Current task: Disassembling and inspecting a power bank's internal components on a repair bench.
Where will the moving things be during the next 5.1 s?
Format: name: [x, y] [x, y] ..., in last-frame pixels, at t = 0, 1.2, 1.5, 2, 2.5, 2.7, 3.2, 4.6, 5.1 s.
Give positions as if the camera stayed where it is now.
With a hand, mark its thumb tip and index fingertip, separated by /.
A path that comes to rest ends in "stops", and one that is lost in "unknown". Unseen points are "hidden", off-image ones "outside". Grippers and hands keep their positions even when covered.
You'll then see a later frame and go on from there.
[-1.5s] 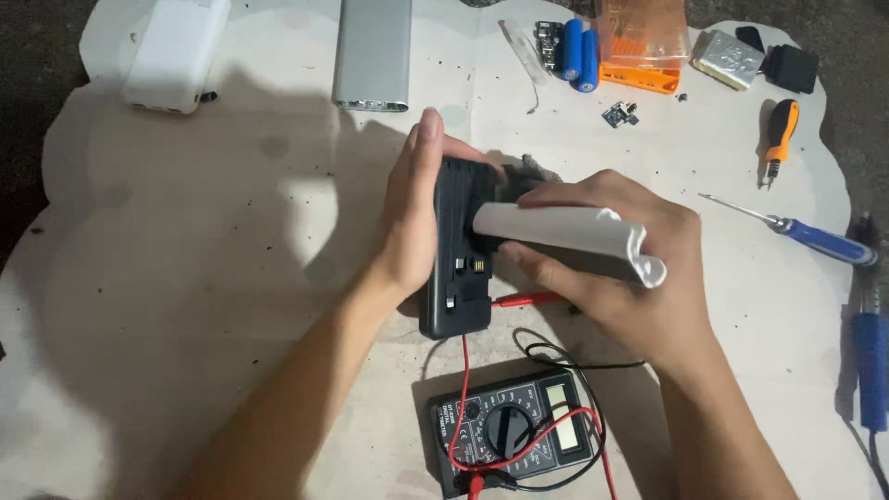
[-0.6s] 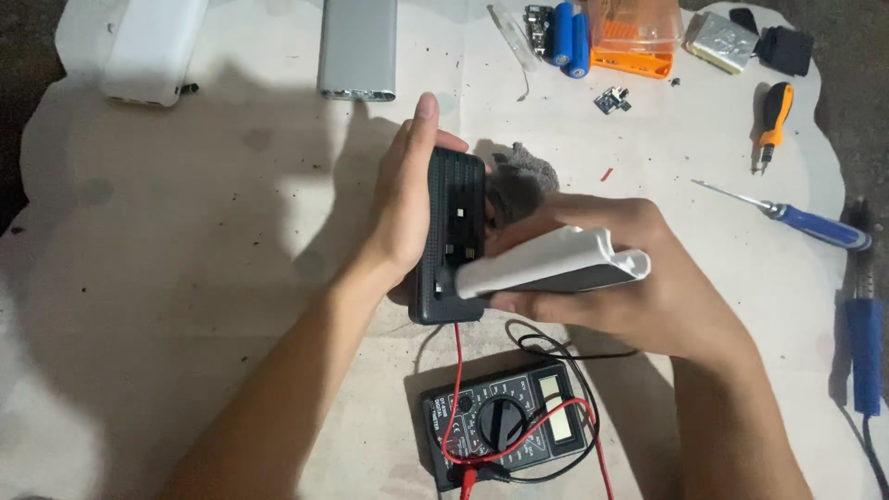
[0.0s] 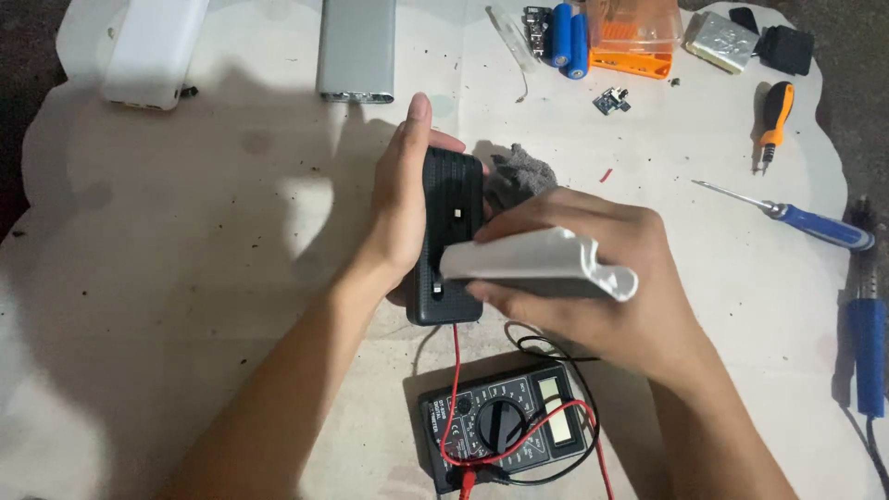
black power bank: [447, 236] [455, 246] [457, 246] [464, 251] [458, 249] [458, 248] [465, 253] [455, 245] [462, 246]
white and black cleaning brush: [535, 262] [545, 275] [554, 234] [563, 211] [533, 299] [522, 303] [594, 177] [545, 247] [553, 243]
left hand: [415, 104]/[459, 151] [432, 115]/[474, 166] [447, 125]/[476, 167] [453, 133]/[480, 167] [435, 119]/[483, 172] [432, 117]/[485, 169] [441, 128]/[490, 162] [433, 124]/[483, 157] [433, 126]/[481, 155]
right hand: [475, 307]/[483, 253] [500, 325]/[494, 263] [502, 272]/[510, 217] [512, 223]/[537, 171] [488, 345]/[473, 289] [482, 351]/[468, 288] [545, 192]/[579, 145] [508, 283]/[507, 228] [505, 280]/[516, 217]

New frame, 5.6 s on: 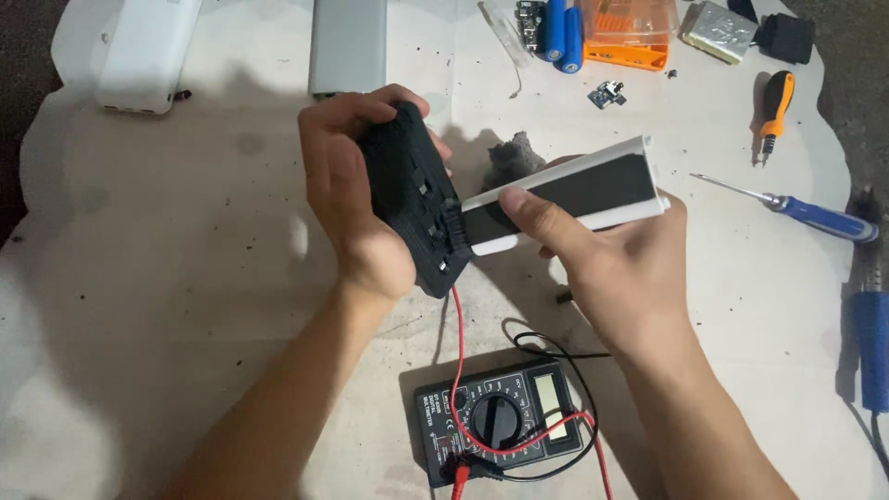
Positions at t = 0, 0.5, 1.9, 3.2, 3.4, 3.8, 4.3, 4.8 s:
black power bank: [418, 199] [412, 198] [430, 195] [430, 217] [436, 228] [440, 230] [437, 234] [432, 220]
white and black cleaning brush: [556, 197] [540, 206] [582, 189] [556, 208] [537, 231] [549, 216] [576, 198] [431, 257]
left hand: [346, 143]/[385, 118] [352, 160]/[385, 125] [379, 96]/[387, 34] [374, 97]/[432, 103] [391, 96]/[449, 113] [379, 98]/[453, 112] [379, 105]/[458, 116] [392, 96]/[440, 119]
right hand: [513, 192]/[537, 228] [501, 211]/[527, 183] [531, 192]/[565, 162] [509, 240]/[521, 189] [487, 271]/[500, 214] [490, 256]/[510, 196] [518, 207]/[556, 159] [448, 284]/[409, 200]

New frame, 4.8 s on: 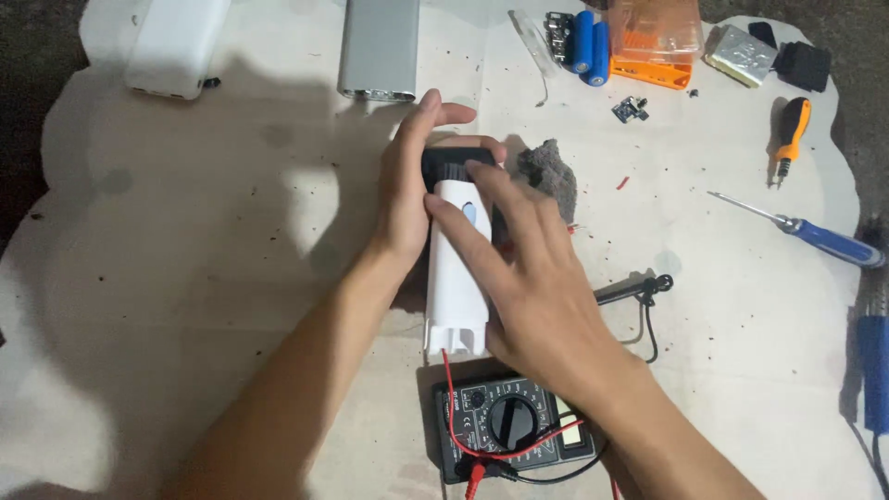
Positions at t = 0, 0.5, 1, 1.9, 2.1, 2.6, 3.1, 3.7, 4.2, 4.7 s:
black power bank: [460, 222] [453, 226] [467, 250] [460, 239] [471, 252] [461, 246] [494, 260] [483, 252] [478, 261] [485, 253]
white and black cleaning brush: [458, 258] [465, 243] [484, 215] [472, 246] [488, 204] [471, 246] [518, 175] [564, 186] [489, 260] [557, 224]
left hand: [433, 98]/[473, 123] [418, 101]/[456, 114] [419, 123]/[469, 135] [391, 97]/[461, 105] [429, 118]/[482, 131] [396, 107]/[472, 113] [466, 129]/[488, 155] [451, 119]/[492, 131] [442, 120]/[494, 133] [517, 156]/[522, 145]
right hand: [470, 286]/[443, 201] [457, 260]/[495, 163] [475, 226]/[500, 146] [458, 242]/[478, 169] [479, 194]/[501, 127] [458, 243]/[480, 173] [510, 168]/[529, 107] [562, 178]/[534, 175] [491, 275]/[490, 209] [539, 224]/[535, 221]

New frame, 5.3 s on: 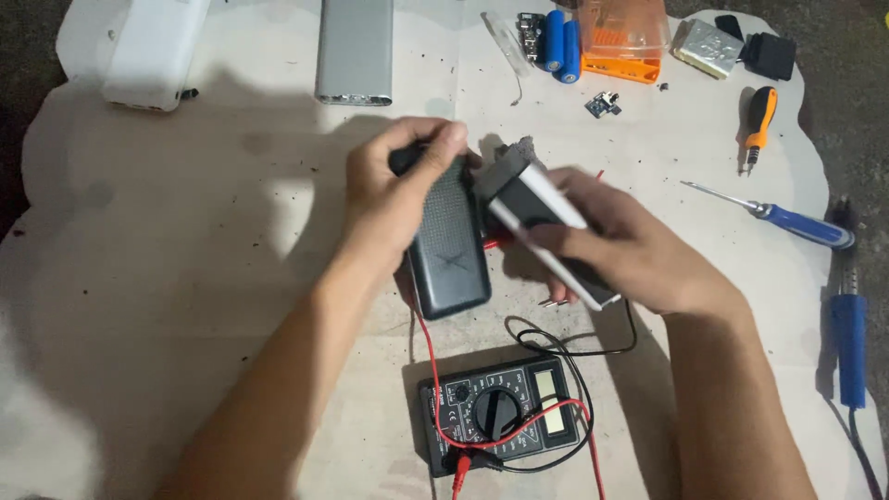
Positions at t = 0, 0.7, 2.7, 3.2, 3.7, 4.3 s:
black power bank: [444, 229] [436, 226] [445, 231] [446, 232] [432, 234] [419, 252]
white and black cleaning brush: [547, 226] [595, 163] hidden [611, 254] [584, 187] [576, 192]
left hand: [458, 135]/[461, 138] [385, 98]/[437, 104] [402, 102]/[454, 118] [420, 115]/[446, 113] [370, 87]/[413, 137] [415, 159]/[450, 147]
right hand: [537, 237]/[523, 210] [607, 173]/[640, 134] unknown

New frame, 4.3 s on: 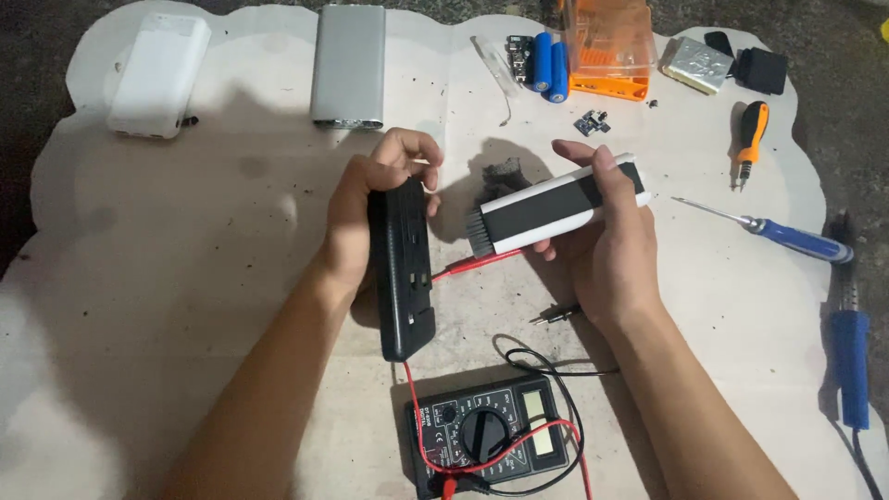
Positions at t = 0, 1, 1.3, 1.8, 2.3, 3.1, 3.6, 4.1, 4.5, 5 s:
black power bank: [404, 268] [451, 267] [454, 271] [456, 275] [450, 272] [448, 269] [451, 268] [431, 293] [433, 264] [427, 265]
white and black cleaning brush: [558, 207] [554, 261] [556, 265] [511, 295] [506, 295] [557, 268] [591, 241] [595, 244] [570, 259] [537, 293]
left hand: [397, 178]/[434, 165] [421, 150]/[475, 171] [433, 148]/[488, 177] [434, 150]/[489, 183] [422, 143]/[482, 181] [417, 145]/[478, 178] [451, 164]/[459, 169] [456, 200]/[438, 216] [409, 157]/[392, 194] [403, 159]/[386, 204]
right hand: [601, 152]/[551, 146] [539, 266]/[549, 231] [537, 262]/[526, 246] [491, 295]/[497, 267] [485, 299]/[501, 260] [524, 284]/[582, 268] [581, 227]/[598, 207] [595, 227]/[602, 208] [556, 237]/[590, 228] [490, 285]/[530, 271]

